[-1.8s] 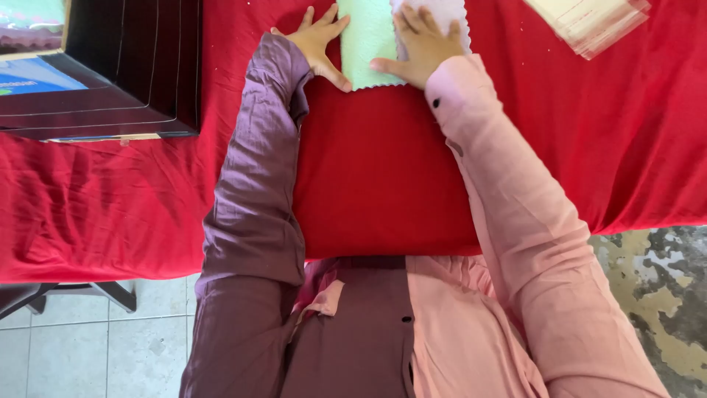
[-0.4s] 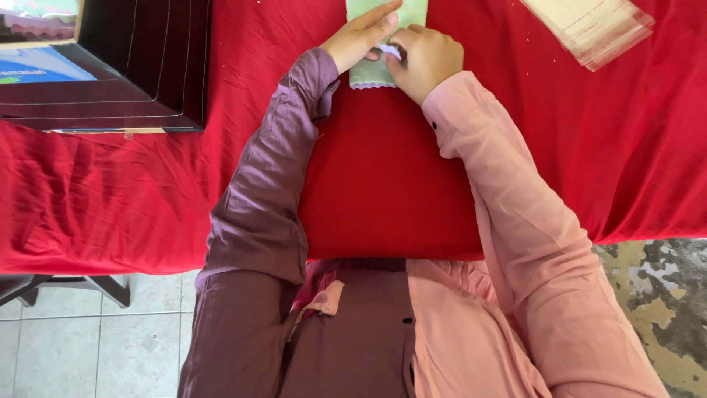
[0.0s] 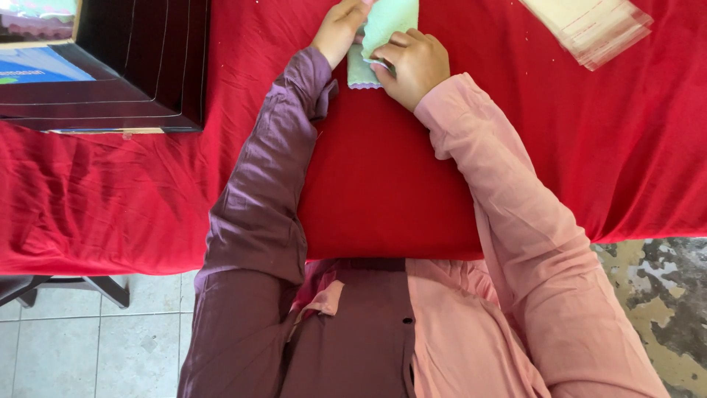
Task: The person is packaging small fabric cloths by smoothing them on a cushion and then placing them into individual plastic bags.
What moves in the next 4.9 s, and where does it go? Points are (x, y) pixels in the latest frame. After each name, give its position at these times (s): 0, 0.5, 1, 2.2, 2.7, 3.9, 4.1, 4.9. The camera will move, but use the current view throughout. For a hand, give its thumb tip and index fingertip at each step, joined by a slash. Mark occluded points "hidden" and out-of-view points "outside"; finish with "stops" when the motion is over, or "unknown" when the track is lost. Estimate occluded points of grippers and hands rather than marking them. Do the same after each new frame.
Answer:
left hand: outside/(382, 9) outside/(335, 15) outside/(355, 16) (357, 23)/(355, 16) (357, 22)/(355, 13) (392, 103)/(413, 73) (391, 109)/(416, 73) (410, 121)/(413, 80)
right hand: (373, 62)/(375, 59) (365, 68)/(370, 68) (359, 80)/(361, 82) (356, 85)/(358, 83) (356, 87)/(357, 84) (390, 30)/(382, 6) (383, 43)/(376, 9) (400, 34)/outside

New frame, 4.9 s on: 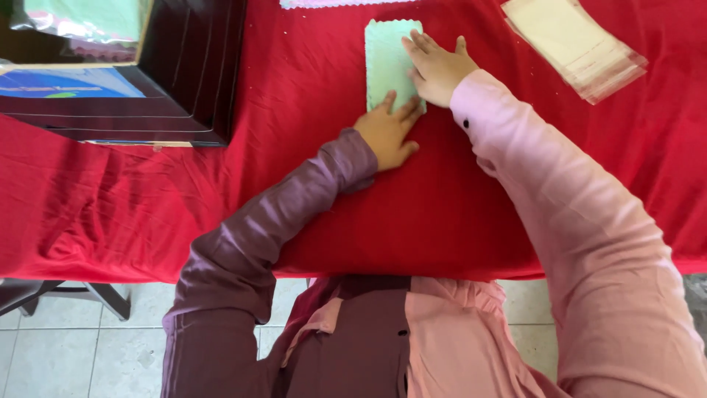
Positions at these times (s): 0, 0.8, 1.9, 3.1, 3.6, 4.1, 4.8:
left hand: (419, 147)/(422, 108) (420, 102)/(416, 75) (400, 59)/(358, 10) unknown
right hand: (412, 68)/(405, 37) (414, 130)/(415, 100) (413, 51)/(407, 40) (391, 71)/(413, 61) (394, 67)/(410, 12) (418, 68)/(413, 36) (403, 55)/(400, 29)

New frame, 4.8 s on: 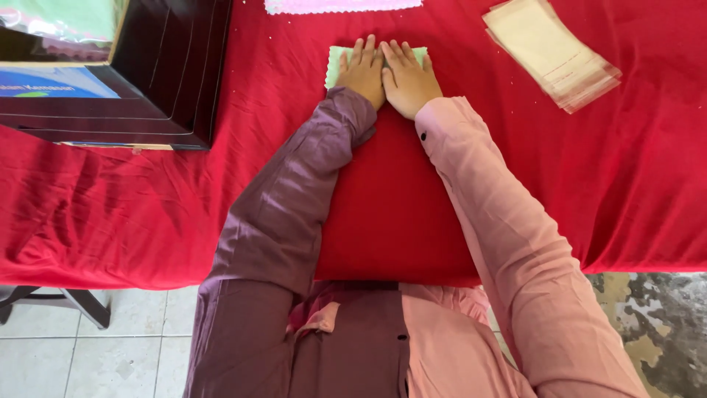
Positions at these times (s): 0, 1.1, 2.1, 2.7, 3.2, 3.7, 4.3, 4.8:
left hand: (384, 70)/(383, 44) (382, 80)/(380, 54) (334, 85)/(339, 89) (337, 100)/(338, 98) (378, 84)/(383, 50) (380, 83)/(365, 54) (356, 78)/(323, 49) (354, 77)/(330, 67)
right hand: (387, 70)/(385, 45) (386, 77)/(393, 51) (427, 92)/(425, 87) (431, 97)/(430, 95) (374, 86)/(375, 44) (374, 83)/(399, 56) (411, 69)/(440, 44) (358, 104)/(365, 53)

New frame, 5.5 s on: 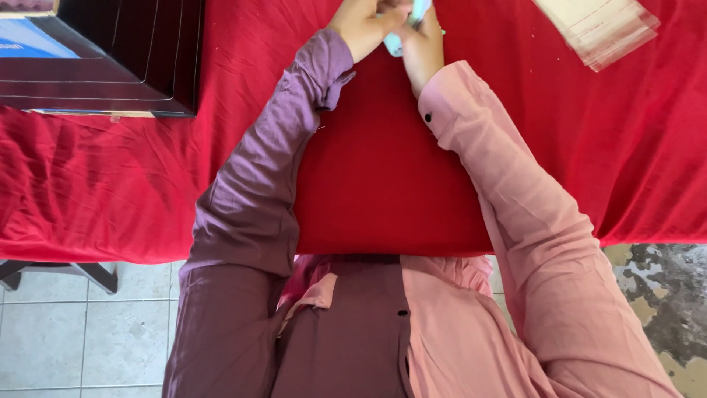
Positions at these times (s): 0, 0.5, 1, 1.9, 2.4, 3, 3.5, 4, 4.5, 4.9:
mint green and lavender scalloped cloths: (407, 22) (405, 22) (400, 24) (388, 26) (391, 24) (393, 24) (393, 23) (382, 26) (387, 21) (400, 10)
left hand: (403, 14)/(403, 11) (398, 61)/outside (399, 59)/outside (363, 24)/(358, 10) (367, 19)/outside (379, 12)/outside (379, 18)/outside (373, 43)/(385, 5) (377, 30)/(383, 7) (388, 3)/outside
right hand: (389, 23)/outside (400, 19)/(397, 0) (388, 13)/(380, 14) (407, 21)/(409, 24) (422, 1)/(425, 14) (427, 8)/(428, 19) (421, 10)/(423, 3) (380, 72)/(381, 7) (386, 62)/outside (407, 3)/outside

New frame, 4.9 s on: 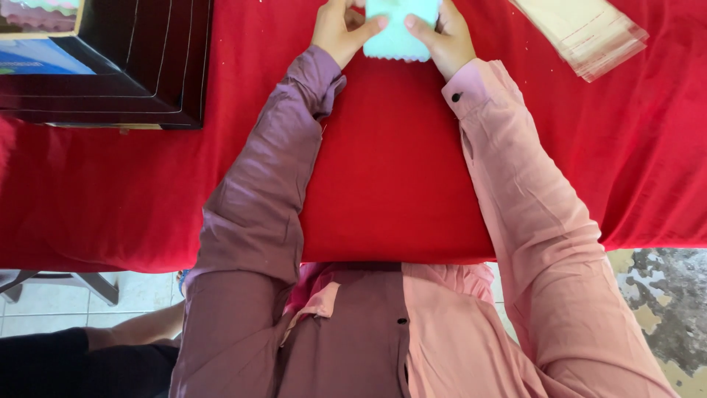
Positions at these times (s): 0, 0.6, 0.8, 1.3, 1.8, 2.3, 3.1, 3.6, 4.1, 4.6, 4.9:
mint green and lavender scalloped cloths: (399, 25) (393, 41) (395, 35) (396, 37) (396, 37) (396, 37) (396, 37) (396, 37) (389, 36) (392, 35) (397, 46)
clear plastic bag: hidden hidden hidden hidden (587, 26) (588, 25) (398, 9) (401, 7) (371, 5) (325, 9) (323, 5)
left hand: (387, 19)/(370, 5) (386, 38)/(391, 29) (388, 45)/(393, 20) (388, 44)/(388, 14) (386, 43)/(386, 13) (386, 43)/(386, 13) (394, 23)/outside (378, 7)/outside (396, 12)/outside outside outside
right hand: (406, 19)/(411, 5) (406, 33)/(395, 7) (398, 45)/(388, 13) (397, 42)/(409, 0) outside outside (419, 6)/outside (419, 24)/outside (423, 39)/outside (403, 27)/(414, 0) (405, 34)/outside

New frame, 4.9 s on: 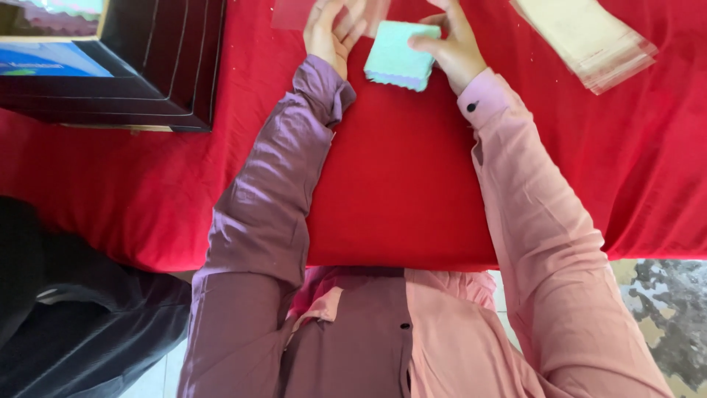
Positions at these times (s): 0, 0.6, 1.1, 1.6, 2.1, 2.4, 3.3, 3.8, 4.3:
mint green and lavender scalloped cloths: (402, 54) (419, 52) (421, 52) (416, 51) (414, 50) (413, 51) (422, 45) (428, 45) (433, 39)
clear plastic bag: (330, 13) (322, 20) (342, 23) (353, 23) (355, 23) (359, 22) (369, 14) stops
left hand: outside (333, 2)/outside (370, 11)/outside (375, 11)/outside (380, 11)/(379, 3) (382, 10)/outside (393, 25)/outside (400, 30)/outside (403, 38)/outside
right hand: (410, 43)/(422, 4) (426, 54)/(405, 33) (415, 43)/(400, 27) (408, 41)/(399, 25) (408, 30)/(402, 21) (405, 31)/(399, 22) (412, 23)/(427, 7) (419, 15)/(436, 18) (433, 7)/(442, 13)

